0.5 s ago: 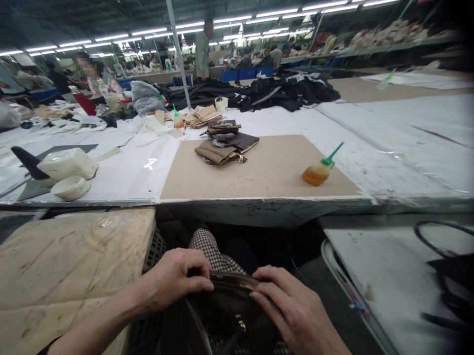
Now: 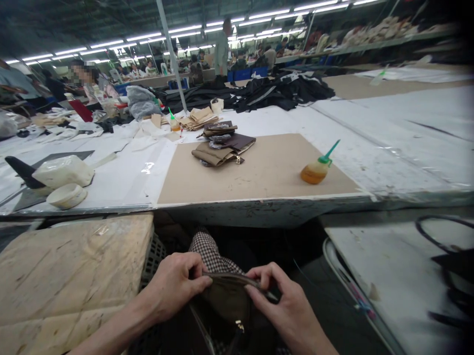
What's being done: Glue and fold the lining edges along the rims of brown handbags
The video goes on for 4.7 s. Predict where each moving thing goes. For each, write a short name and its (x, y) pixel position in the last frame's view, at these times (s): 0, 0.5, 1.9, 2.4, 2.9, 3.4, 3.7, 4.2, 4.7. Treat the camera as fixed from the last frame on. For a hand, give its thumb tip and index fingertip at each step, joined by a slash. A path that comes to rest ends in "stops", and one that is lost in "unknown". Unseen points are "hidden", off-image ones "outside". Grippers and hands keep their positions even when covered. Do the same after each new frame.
brown handbag with olive lining: (222, 316) (225, 304) (219, 279) (213, 299) (205, 322) (224, 317) (225, 318) (227, 317) (226, 325)
left hand: (208, 280)/(195, 284) (210, 291)/(199, 286) (214, 283)/(202, 285) unknown
right hand: (250, 283)/(263, 293) (249, 276)/(250, 274) unknown

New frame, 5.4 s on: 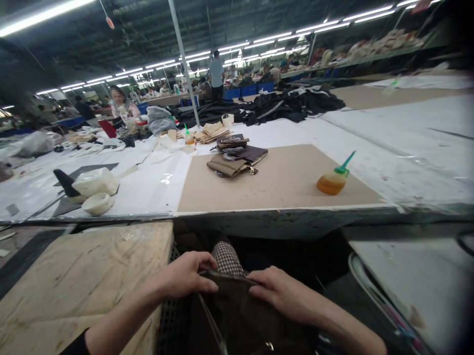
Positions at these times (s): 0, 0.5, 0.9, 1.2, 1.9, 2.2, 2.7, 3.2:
brown handbag with olive lining: (238, 318) (236, 315) (234, 318) (234, 321) (226, 320) (231, 324) (258, 326) (255, 298)
left hand: (217, 292)/(221, 273) (215, 284)/(218, 281) (213, 287)/(213, 275) (212, 288)/(209, 273) (203, 282)/(206, 279) (206, 283)/(210, 283) (226, 308)/(224, 254) (216, 328)/(225, 302)
right hand: (253, 289)/(253, 300) (233, 289)/(221, 279) (225, 285)/(221, 275) (222, 285)/(217, 282) (219, 281)/(224, 282) (220, 283)/(217, 284) (227, 266)/(231, 275) (252, 269)/(229, 256)

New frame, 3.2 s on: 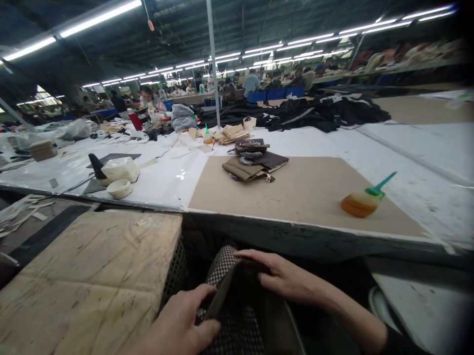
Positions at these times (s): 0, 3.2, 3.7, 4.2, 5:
brown handbag with olive lining: (256, 308) hidden (276, 320) (251, 323) (233, 316)

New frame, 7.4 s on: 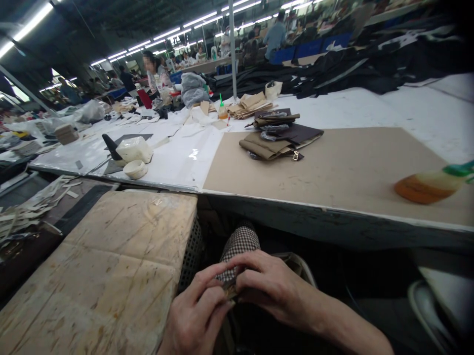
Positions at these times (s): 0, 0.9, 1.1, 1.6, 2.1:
brown handbag with olive lining: (267, 325) (268, 331) (270, 330) (272, 335) (259, 326)
left hand: (221, 298)/(229, 303) (221, 300)/(235, 288) (224, 299)/(238, 289) (228, 303)/(232, 306) (227, 295)/(225, 285)
right hand: (243, 295)/(237, 294) (240, 295)/(245, 304) (244, 300)/(247, 305) (247, 293)/(258, 298) (244, 283)/(253, 291)

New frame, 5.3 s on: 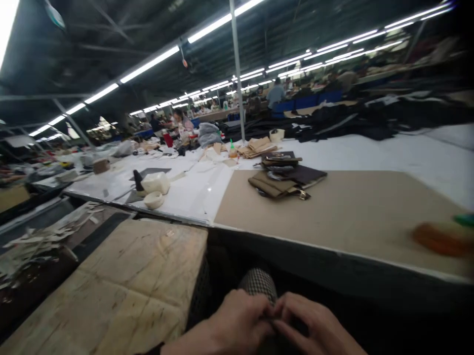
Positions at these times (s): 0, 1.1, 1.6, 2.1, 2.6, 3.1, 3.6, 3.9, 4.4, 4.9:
brown handbag with olive lining: (273, 345) outside outside outside outside outside outside outside outside outside
left hand: (272, 331)/(276, 325) (285, 326)/(283, 325) (279, 324)/(277, 323) (237, 345)/(246, 343) outside/(273, 345) outside outside outside outside (270, 338)/(260, 334)

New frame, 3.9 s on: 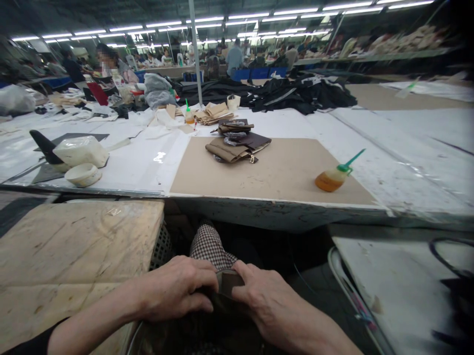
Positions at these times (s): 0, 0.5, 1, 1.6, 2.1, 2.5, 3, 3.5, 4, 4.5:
brown handbag with olive lining: (222, 323) (229, 319) (238, 307) (242, 308) (233, 309) (236, 309) (240, 321) (211, 304) (215, 305) (209, 312)
left hand: (214, 311)/(219, 304) (232, 296)/(236, 296) (223, 277)/(214, 277) (226, 271)/(217, 276) (226, 273)/(213, 274) (226, 273)/(215, 271) (231, 286)/(230, 281) (194, 292)/(201, 278) (206, 278)/(205, 285) (198, 280)/(187, 292)
right hand: (247, 301)/(238, 308) (242, 292)/(232, 295) (270, 281)/(263, 272) (271, 282)/(259, 277) (269, 287)/(262, 281) (272, 289)/(263, 282) (254, 296)/(265, 316) (235, 287)/(243, 295) (226, 287)/(212, 276) (209, 281)/(230, 286)

